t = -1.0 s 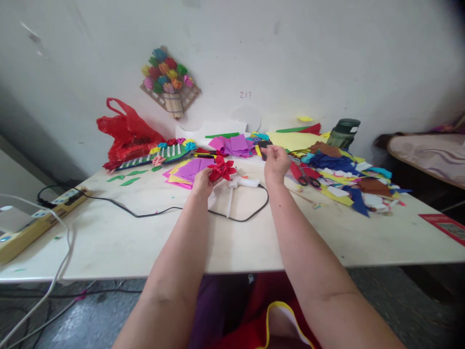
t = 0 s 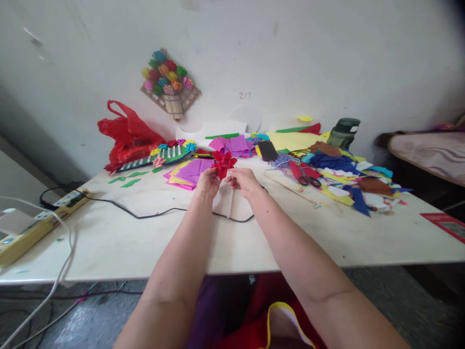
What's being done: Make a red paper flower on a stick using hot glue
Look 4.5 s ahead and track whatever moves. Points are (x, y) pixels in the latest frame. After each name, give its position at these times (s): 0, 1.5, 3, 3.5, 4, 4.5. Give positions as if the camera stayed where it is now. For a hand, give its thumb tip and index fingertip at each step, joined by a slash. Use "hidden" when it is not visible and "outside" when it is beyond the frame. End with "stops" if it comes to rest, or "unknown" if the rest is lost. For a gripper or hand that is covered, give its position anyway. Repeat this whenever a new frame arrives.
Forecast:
left hand: (216, 169)/(215, 164) (221, 168)/(222, 167) (222, 168)/(225, 169) (218, 170)/(221, 169) stops
right hand: (228, 173)/(227, 173) (234, 177)/(234, 179) (231, 174)/(232, 176) (231, 171)/(232, 173) (256, 152)/(258, 152) (264, 151)/(265, 155)

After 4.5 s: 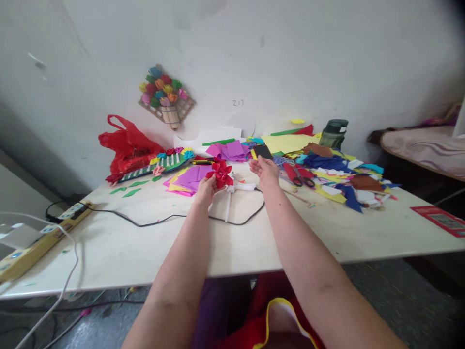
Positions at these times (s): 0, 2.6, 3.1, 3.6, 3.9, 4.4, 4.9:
red paper flower: (222, 174) (210, 187) stops
left hand: (218, 174)/(218, 176) (221, 159)/(225, 150) (234, 159)/(238, 150) (240, 164)/(246, 153) (246, 162)/(264, 155) unknown
right hand: (258, 155)/(259, 159) (227, 174)/(221, 160) (243, 158)/(244, 144) (235, 167)/(229, 151) (257, 160)/(252, 153) (272, 160)/(272, 168) (261, 171)/(258, 172)

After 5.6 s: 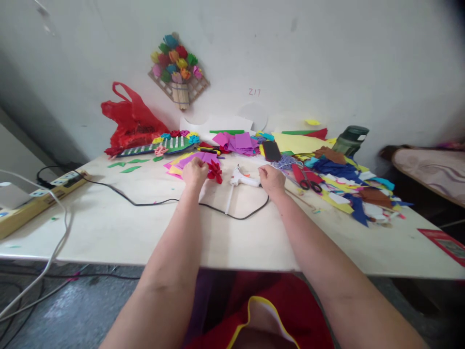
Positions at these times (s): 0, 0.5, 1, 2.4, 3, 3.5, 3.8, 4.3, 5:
red paper flower: (214, 173) (224, 158) (230, 161) (235, 171) (228, 166) (228, 166) (230, 169) stops
thin wooden stick: (296, 196) (296, 196) (296, 196) (296, 196) (296, 196) (284, 184) (278, 177) (268, 166) (261, 167)
left hand: (205, 167)/(204, 167) (216, 148)/(211, 151) (224, 151)/(217, 156) (234, 161)/(228, 164) (225, 156)/(218, 160) (225, 158)/(220, 160) (228, 160)/(224, 162) stops
right hand: (261, 170)/(258, 171) (252, 153)/(249, 158) (242, 158)/(241, 164) (242, 161)/(242, 165) (256, 160)/(254, 161) (267, 176)/(270, 172) (271, 175)/(272, 173) (260, 162)/(257, 165) (245, 162)/(245, 167)

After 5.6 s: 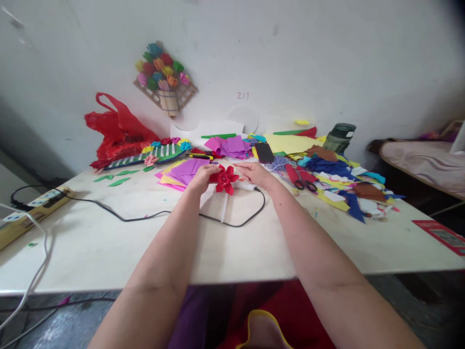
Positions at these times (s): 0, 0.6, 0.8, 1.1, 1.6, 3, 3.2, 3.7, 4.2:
thin wooden stick: (248, 171) (241, 169) (240, 169) (237, 170) (235, 169) stops
right hand: (235, 169)/(230, 165) (232, 171)/(228, 171) (232, 172)/(228, 169) (232, 172)/(227, 169) (230, 171)/(226, 169) (229, 172)/(224, 171) stops

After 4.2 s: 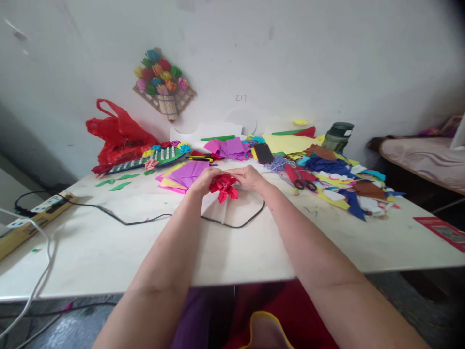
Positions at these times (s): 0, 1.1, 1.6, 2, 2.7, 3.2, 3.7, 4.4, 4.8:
right hand: (230, 177)/(221, 173) (229, 175)/(229, 179) (228, 175)/(229, 178) (228, 177)/(232, 178) (231, 177)/(233, 178) (232, 176)/(233, 177) (233, 178)/(230, 179) (233, 174)/(230, 175) (234, 172)/(232, 173)

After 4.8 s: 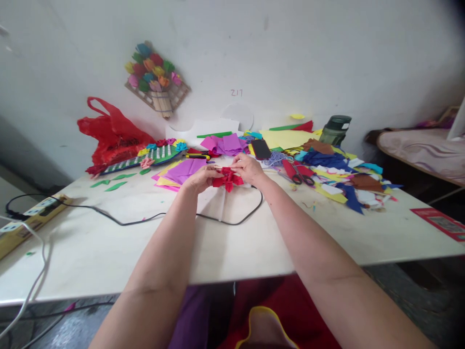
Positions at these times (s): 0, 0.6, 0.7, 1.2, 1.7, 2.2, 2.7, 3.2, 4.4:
left hand: (224, 177)/(223, 173) (225, 175)/(223, 172) (225, 174)/(222, 171) (226, 167)/(220, 173) (226, 166)/(219, 175) (228, 168)/(220, 176) (228, 168)/(219, 176) (226, 176)/(222, 171) (226, 175)/(221, 171)

